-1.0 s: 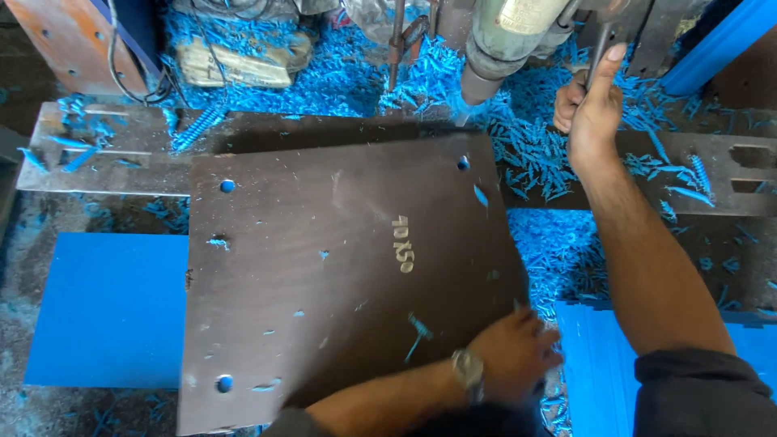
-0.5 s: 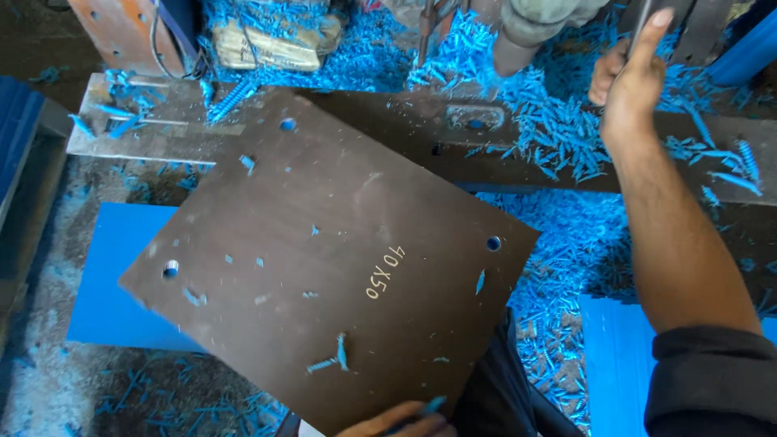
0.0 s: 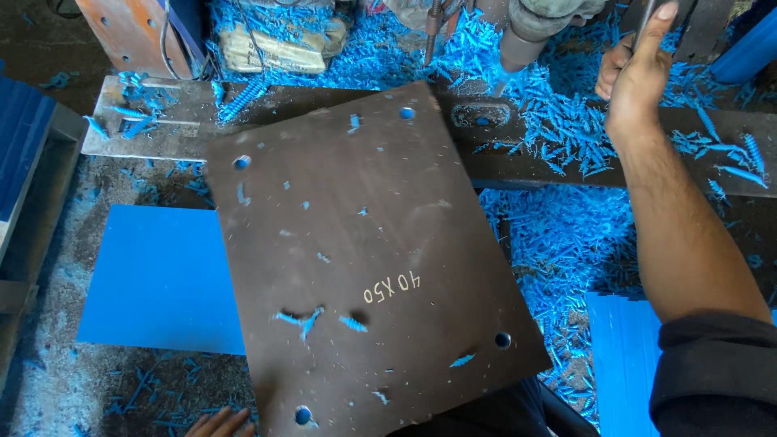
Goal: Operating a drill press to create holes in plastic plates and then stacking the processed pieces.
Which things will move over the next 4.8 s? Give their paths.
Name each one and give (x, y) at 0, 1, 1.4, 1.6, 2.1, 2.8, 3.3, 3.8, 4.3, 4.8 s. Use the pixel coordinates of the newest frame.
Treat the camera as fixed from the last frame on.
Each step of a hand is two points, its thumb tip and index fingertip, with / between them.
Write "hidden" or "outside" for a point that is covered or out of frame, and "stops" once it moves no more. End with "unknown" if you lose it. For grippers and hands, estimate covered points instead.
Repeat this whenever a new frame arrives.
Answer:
dark brown template plate marked 40X50: (362, 256) (399, 226) (397, 238) (400, 233) (406, 237) stops
drill press feed lever with black knob: (643, 24) (632, 15) (635, 26) (638, 20) (751, 26) (672, 75) (639, 76) (625, 69) (620, 66) (618, 63)
left hand: (254, 430)/(263, 412) (268, 391)/(264, 365) (256, 392)/(267, 377) (262, 345)/(256, 330) (401, 122)/(366, 71) (410, 121)/(369, 79) stops
right hand: (672, 22)/(634, 71) (662, 12)/(620, 63) (665, 19)/(622, 70) (666, 18)/(623, 68) outside (662, 133)/(676, 117) (615, 136)/(609, 142) (589, 127)/(598, 133) (581, 116)/(596, 113) (575, 111)/(599, 107)

